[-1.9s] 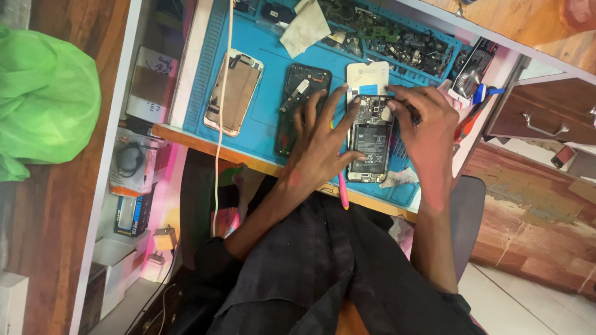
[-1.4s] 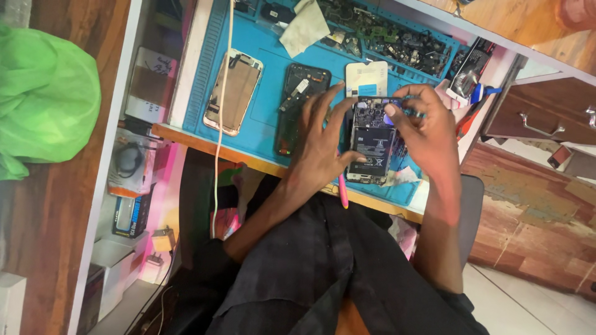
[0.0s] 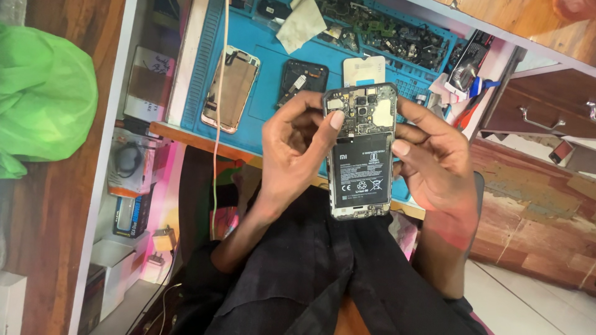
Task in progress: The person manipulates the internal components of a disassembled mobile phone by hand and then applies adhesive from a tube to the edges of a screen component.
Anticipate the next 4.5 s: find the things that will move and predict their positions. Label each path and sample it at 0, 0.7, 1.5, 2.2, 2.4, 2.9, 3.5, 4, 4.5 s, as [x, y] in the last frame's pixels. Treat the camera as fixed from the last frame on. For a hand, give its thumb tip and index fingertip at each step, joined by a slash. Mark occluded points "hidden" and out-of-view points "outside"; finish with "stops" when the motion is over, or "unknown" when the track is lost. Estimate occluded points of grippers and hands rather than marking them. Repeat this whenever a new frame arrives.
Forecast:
left hand: [339, 116]/[340, 109] [345, 123]/[344, 121] [371, 143]/[377, 129] [371, 122]/[374, 97] [370, 123]/[375, 106] [372, 131]/[373, 108] [371, 135]/[369, 112] [372, 138]/[366, 112] [367, 138]/[363, 113]
right hand: [398, 144]/[391, 99] [399, 136]/[395, 114] [393, 142]/[398, 110] [388, 144]/[384, 120] [387, 142]/[384, 121] [385, 142]/[384, 124] [379, 149]/[384, 124] stops

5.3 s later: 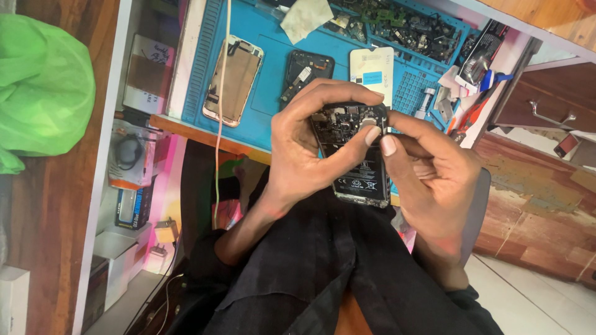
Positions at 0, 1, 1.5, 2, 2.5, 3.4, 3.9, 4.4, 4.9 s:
left hand: [372, 133]/[366, 106] [366, 133]/[362, 105] [371, 134]/[364, 109] [373, 139]/[370, 116] [374, 140]/[367, 118] [376, 142]/[373, 116] [380, 147]/[380, 122] [369, 122]/[361, 99] [372, 125]/[365, 98]

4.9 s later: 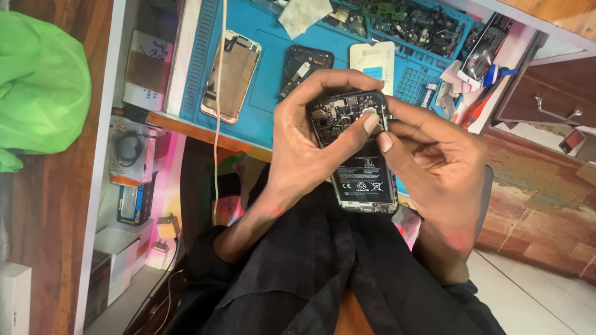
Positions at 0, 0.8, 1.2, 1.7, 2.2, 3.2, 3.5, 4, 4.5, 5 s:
left hand: [373, 121]/[366, 93] [371, 126]/[365, 96] [371, 121]/[364, 99] [372, 133]/[365, 100] [380, 130]/[372, 98] [374, 126]/[363, 98] [373, 126]/[365, 98] [370, 127]/[364, 98] stops
right hand: [381, 139]/[389, 100] [382, 140]/[390, 100] [378, 142]/[385, 101] [385, 144]/[390, 102] [387, 141]/[395, 99] [384, 138]/[391, 107] [383, 139]/[390, 108] stops

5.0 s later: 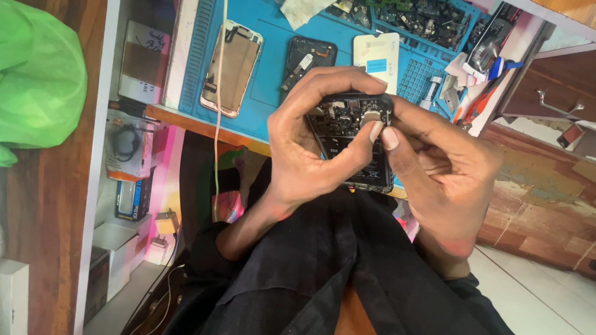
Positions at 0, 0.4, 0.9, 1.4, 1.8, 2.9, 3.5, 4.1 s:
opened phone with exposed battery and circuit board: [355, 143] [355, 143] [354, 144] [353, 143] [354, 146] [353, 143] [334, 131] [344, 138]
left hand: [374, 126]/[369, 96] [374, 126]/[369, 93] [372, 124]/[366, 92] [372, 124]/[364, 94] [374, 117]/[370, 82] [373, 110]/[372, 81] [342, 86]/[341, 58] [359, 99]/[363, 75]
right hand: [388, 134]/[393, 107] [387, 133]/[394, 104] [386, 133]/[395, 98] [387, 133]/[397, 99] [401, 126]/[398, 94] [385, 125]/[386, 91] [376, 166]/[369, 109] [381, 144]/[376, 122]

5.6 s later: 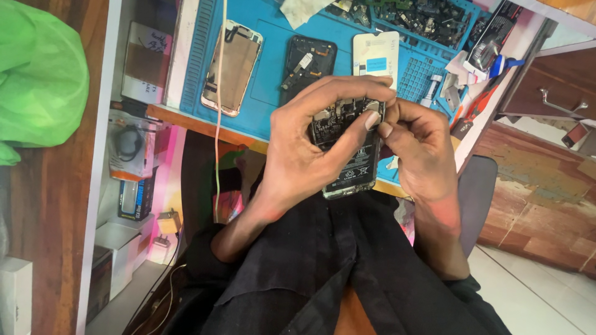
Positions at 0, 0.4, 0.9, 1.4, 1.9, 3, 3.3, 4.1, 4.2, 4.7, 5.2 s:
opened phone with exposed battery and circuit board: [348, 147] [347, 149] [346, 152] [343, 150] [340, 147] [335, 147] [337, 139] [336, 136] stops
left hand: [369, 115]/[377, 101] [374, 123]/[376, 100] [385, 148]/[376, 105] [380, 137]/[373, 100] [361, 124]/[364, 92] [359, 120]/[359, 91] [353, 108]/[354, 72] [357, 121]/[352, 69] [361, 118]/[353, 73] [359, 119]/[348, 71] [355, 122]/[348, 74]
right hand: [384, 126]/[383, 135] [384, 124]/[379, 135] [386, 129]/[392, 149] [413, 109]/[382, 118] [399, 119]/[372, 126] [374, 130]/[366, 142] [379, 126]/[363, 122] [374, 128]/[360, 117] [374, 128]/[360, 117] [371, 128]/[359, 115] [369, 130]/[358, 112]

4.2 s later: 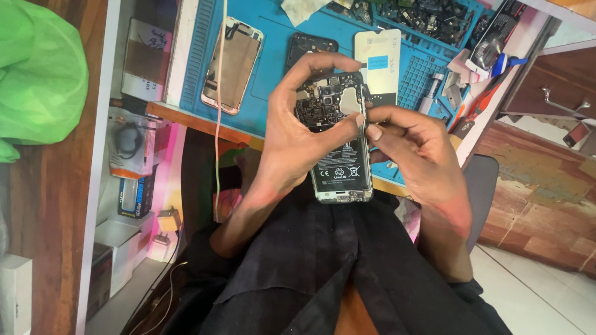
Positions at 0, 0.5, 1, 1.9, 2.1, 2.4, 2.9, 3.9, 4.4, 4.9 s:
left hand: [360, 120]/[353, 75] [359, 121]/[348, 73] [355, 124]/[348, 76] [354, 125]/[347, 77] [355, 124]/[347, 78] [354, 124]/[343, 79] [354, 120]/[347, 77] [350, 116]/[344, 77] [350, 113]/[348, 79] [348, 107]/[347, 81]

